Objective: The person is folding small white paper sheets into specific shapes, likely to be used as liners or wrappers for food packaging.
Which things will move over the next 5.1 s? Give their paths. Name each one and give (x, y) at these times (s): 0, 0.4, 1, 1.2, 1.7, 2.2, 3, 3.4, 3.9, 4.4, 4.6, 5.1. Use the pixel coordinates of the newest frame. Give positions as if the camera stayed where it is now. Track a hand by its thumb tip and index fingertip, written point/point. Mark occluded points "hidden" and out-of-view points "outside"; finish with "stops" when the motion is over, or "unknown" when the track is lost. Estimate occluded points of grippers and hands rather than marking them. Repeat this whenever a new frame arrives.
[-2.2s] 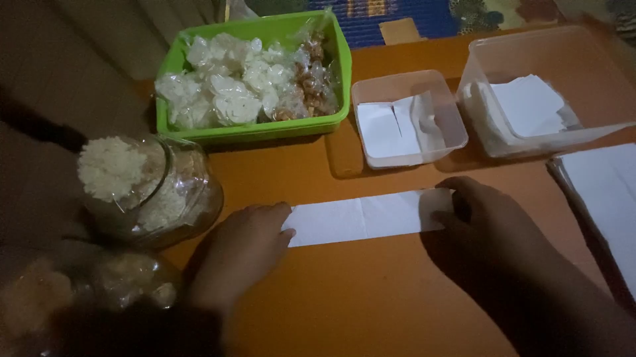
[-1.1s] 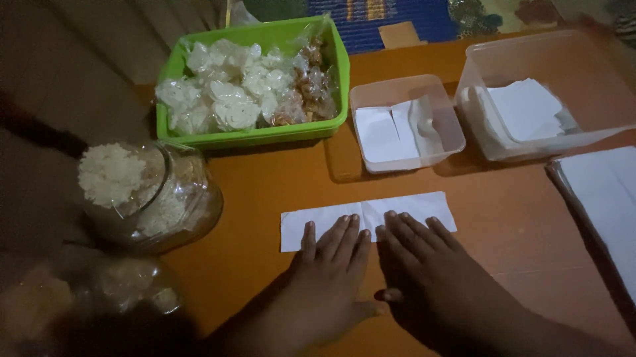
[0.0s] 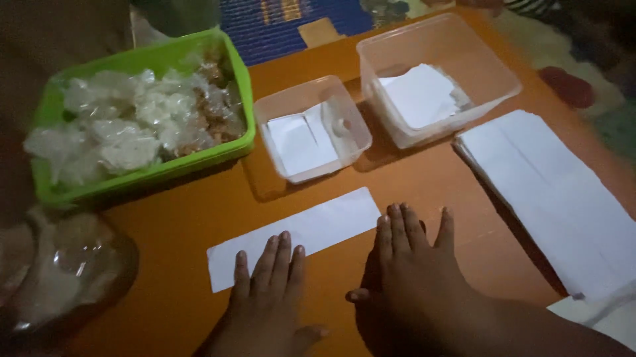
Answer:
white paper sheet: (296, 236) (295, 237) (294, 237) (294, 237) (294, 241) (296, 237) (291, 264) (287, 268) (293, 267) (296, 266) (307, 259) (310, 259)
left hand: (325, 334)/(300, 249) (327, 334)/(300, 250) (331, 329)/(281, 257) (312, 330)/(245, 268) (245, 308)/(194, 281) (239, 263)/(205, 252) (245, 291)/(243, 256) (264, 274)/(260, 243) (283, 275)/(281, 246) (266, 267)/(275, 235) (265, 270)/(278, 229) (279, 292)/(278, 270)
right hand: (350, 297)/(385, 217) (321, 303)/(335, 216) (322, 330)/(300, 251) (316, 332)/(302, 251) (314, 331)/(299, 250) (355, 250)/(338, 206) (349, 265)/(327, 247) (330, 282)/(311, 248) (315, 287)/(304, 264) (320, 285)/(303, 259) (332, 288)/(313, 273) (307, 286)/(298, 272)

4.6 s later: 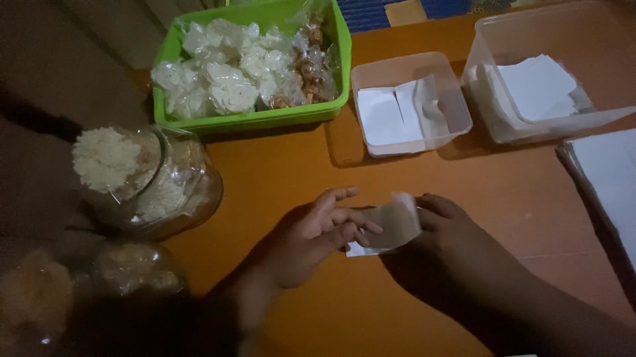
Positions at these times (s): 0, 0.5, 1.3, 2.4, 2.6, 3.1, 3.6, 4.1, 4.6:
left hand: (354, 223)/(361, 193) (351, 250)/(353, 230) (354, 255)/(353, 227) (349, 258)/(352, 230) (357, 283)/(366, 209) (383, 299)/(343, 214) (355, 288)/(347, 217) (354, 283)/(347, 215) (356, 245)/(336, 222)
right hand: (399, 262)/(384, 242) (381, 251)/(373, 236) (364, 298)/(364, 216) (372, 300)/(380, 219) (378, 300)/(383, 220) (380, 296)/(383, 221) (368, 309)/(357, 227) (364, 328)/(341, 255) (387, 259)/(376, 213)

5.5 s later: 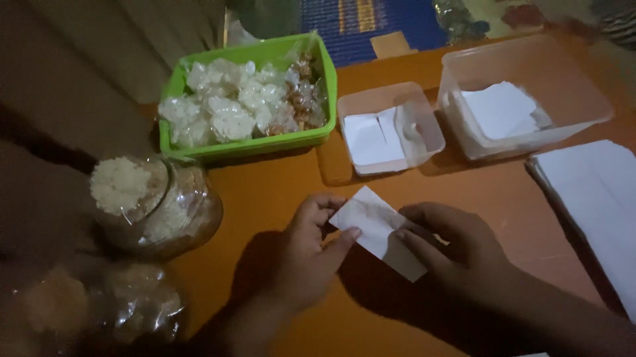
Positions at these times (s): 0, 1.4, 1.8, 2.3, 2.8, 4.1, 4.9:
white paper sheet: (381, 232) (395, 99) (392, 104) (393, 104) (389, 108) (397, 124) (397, 124)
left hand: (355, 229)/(344, 207) (386, 116)/(393, 97) (385, 124)/(387, 112) (381, 123)/(377, 117) (388, 120)/(377, 118) (492, 164)/(506, 129) outside
right hand: (403, 233)/(394, 221) (415, 115)/(425, 126) (423, 134)/(423, 134) (405, 122)/(408, 117) (399, 130)/(400, 121) (512, 159)/(503, 157) outside

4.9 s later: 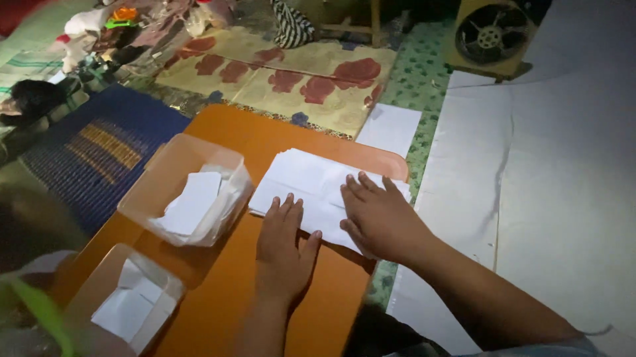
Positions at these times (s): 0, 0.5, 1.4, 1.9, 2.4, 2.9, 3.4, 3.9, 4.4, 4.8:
white paper sheet: (328, 196) (327, 199) (325, 199) (326, 217) (217, 291) outside outside outside outside outside
left hand: (316, 233)/(299, 203) (322, 240)/(312, 208) (323, 241)/(320, 224) (263, 249)/(275, 221) (111, 352)/(103, 341) outside outside outside outside outside
right hand: (344, 223)/(344, 188) (353, 201)/(361, 220) (333, 243)/(335, 234) (358, 205)/(355, 196) (246, 240)/(245, 235) outside/(150, 348) (180, 350)/(189, 332) outside (190, 352)/(170, 337) outside

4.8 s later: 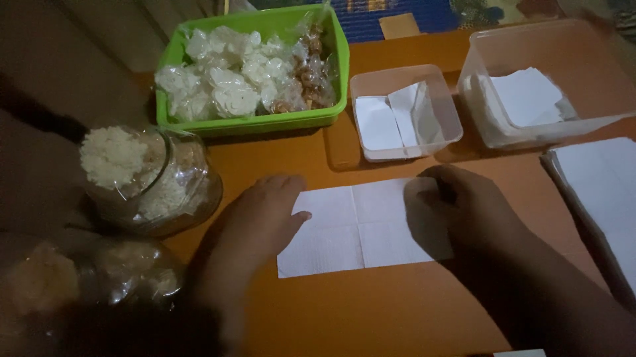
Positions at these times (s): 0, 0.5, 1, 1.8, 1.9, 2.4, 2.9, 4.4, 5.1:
white paper sheet: (358, 225) (360, 225) (358, 225) (359, 222) (361, 225) (361, 225) (358, 224) (362, 211) (367, 213)
left hand: (303, 211)/(304, 187) (342, 252)/(344, 200) (343, 257)/(345, 198) (373, 263)/(360, 202) (363, 263)/(354, 201) (341, 267)/(328, 202) (303, 269)/(313, 250) (292, 232)/(301, 216) (299, 229)/(291, 196)
right hand: (427, 199)/(426, 197) (431, 206)/(428, 167) (398, 251)/(395, 189) (386, 267)/(371, 209) (390, 270)/(376, 205) (409, 269)/(407, 201) (411, 249)/(419, 257) (415, 226)/(415, 206) (439, 214)/(434, 176)

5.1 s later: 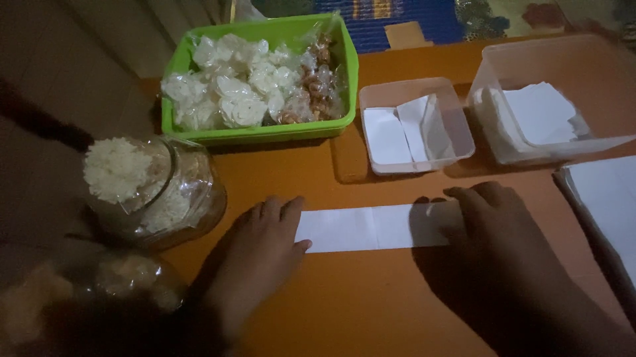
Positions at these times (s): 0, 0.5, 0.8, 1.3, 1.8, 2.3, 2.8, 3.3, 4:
white paper sheet: (376, 228) (378, 227) (378, 226) (376, 226) (377, 226) (377, 226) (375, 226) (375, 229) (377, 243)
left hand: (305, 244)/(297, 209) (399, 330)/(377, 248) (399, 331)/(376, 245) (393, 334)/(375, 246) (402, 333)/(383, 242) (383, 322)/(361, 238) (326, 299)/(292, 231) (318, 243)/(290, 216) (330, 240)/(325, 229)
right hand: (451, 232)/(446, 191) (399, 302)/(379, 245) (390, 321)/(382, 248) (459, 299)/(458, 241) (441, 267)/(413, 219) (410, 300)/(379, 248) (403, 296)/(379, 243) (421, 272)/(415, 217) (405, 286)/(408, 235)

